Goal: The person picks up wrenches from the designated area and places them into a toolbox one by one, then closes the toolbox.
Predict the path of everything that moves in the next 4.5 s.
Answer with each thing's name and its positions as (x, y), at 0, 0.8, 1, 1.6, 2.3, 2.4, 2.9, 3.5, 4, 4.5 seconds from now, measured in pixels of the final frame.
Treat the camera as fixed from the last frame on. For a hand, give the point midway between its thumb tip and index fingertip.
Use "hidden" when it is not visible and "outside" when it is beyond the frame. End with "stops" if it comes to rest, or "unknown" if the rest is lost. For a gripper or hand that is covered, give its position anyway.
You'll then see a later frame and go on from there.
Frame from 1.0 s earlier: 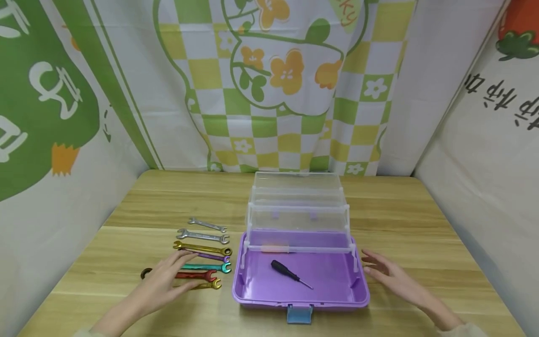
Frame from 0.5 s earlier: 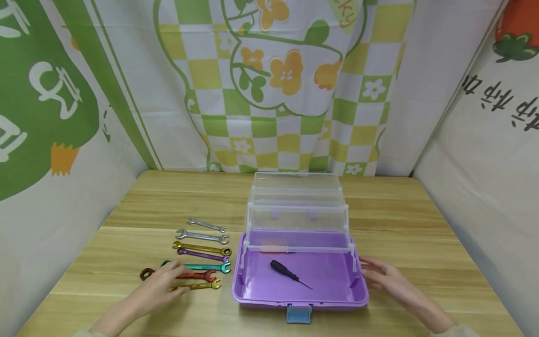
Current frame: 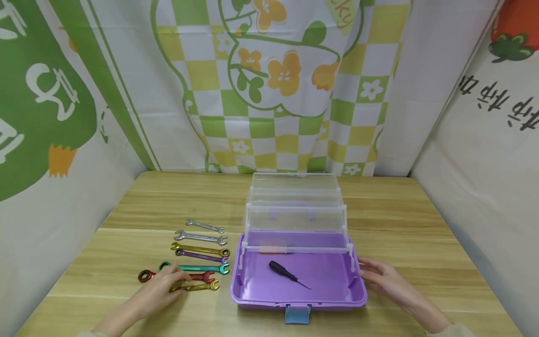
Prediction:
small gold ratchet wrench: (189, 287) (188, 288) (188, 288) (189, 285) (201, 266) (204, 262) (225, 247) (254, 234) (270, 226) (288, 222)
left hand: (186, 285) (186, 286) (185, 286) (185, 285) (194, 266) (196, 263) (217, 249) (246, 235) (262, 226) (281, 222)

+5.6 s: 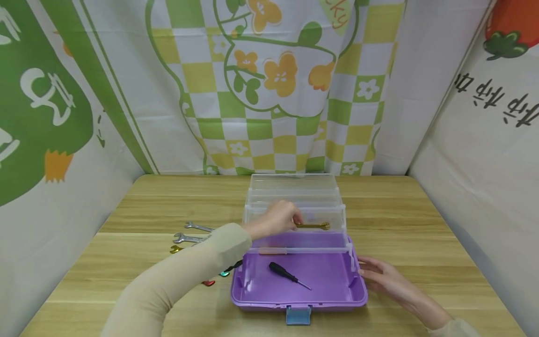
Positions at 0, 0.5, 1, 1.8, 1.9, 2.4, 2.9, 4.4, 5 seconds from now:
left hand: (292, 226) (292, 226) (291, 224) (290, 223) (290, 223) (283, 230) (258, 237) (194, 268) (187, 275)

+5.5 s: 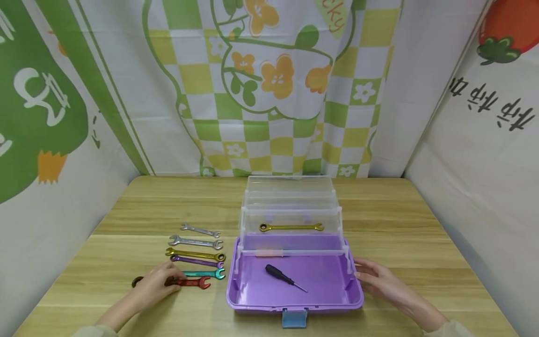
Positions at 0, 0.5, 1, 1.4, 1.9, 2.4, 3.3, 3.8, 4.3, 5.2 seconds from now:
red ratchet wrench: (172, 282) (172, 282) (171, 284) (168, 290) (168, 289) (171, 287) (186, 263) (204, 247) (225, 236) (266, 226)
left hand: (180, 280) (180, 281) (179, 283) (177, 288) (176, 288) (178, 286) (189, 263) (206, 248) (227, 237) (264, 228)

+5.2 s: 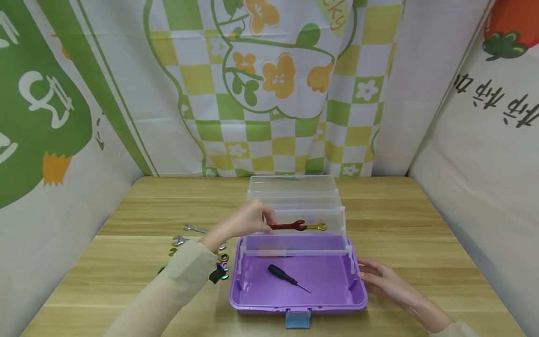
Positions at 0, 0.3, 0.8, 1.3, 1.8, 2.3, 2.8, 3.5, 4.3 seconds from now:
red ratchet wrench: (268, 227) (278, 226) (288, 229) stops
left hand: (266, 228) (277, 228) (286, 230) (287, 235) (288, 235) (289, 233) (288, 233) (287, 230) (262, 223)

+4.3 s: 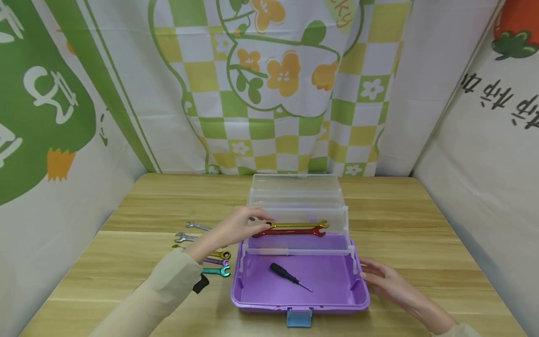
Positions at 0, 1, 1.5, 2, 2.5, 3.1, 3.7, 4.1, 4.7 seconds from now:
left hand: (265, 222) (223, 243) (212, 252) (201, 259) (197, 267) (196, 268) (194, 269) (193, 269) (193, 263)

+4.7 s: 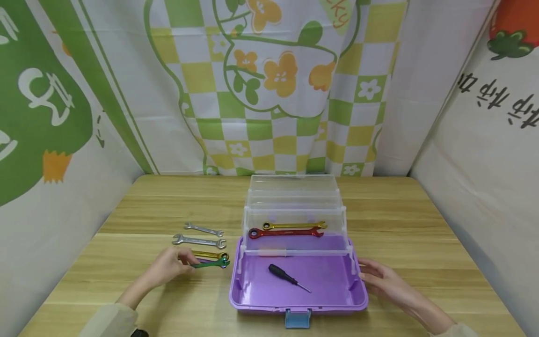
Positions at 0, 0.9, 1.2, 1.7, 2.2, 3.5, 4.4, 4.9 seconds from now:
teal ratchet wrench: (196, 266) (212, 247) (225, 240) (248, 232) (271, 226) (303, 237) stops
left hand: (191, 265) (208, 248) (219, 242) (241, 233) (263, 228) (296, 236) stops

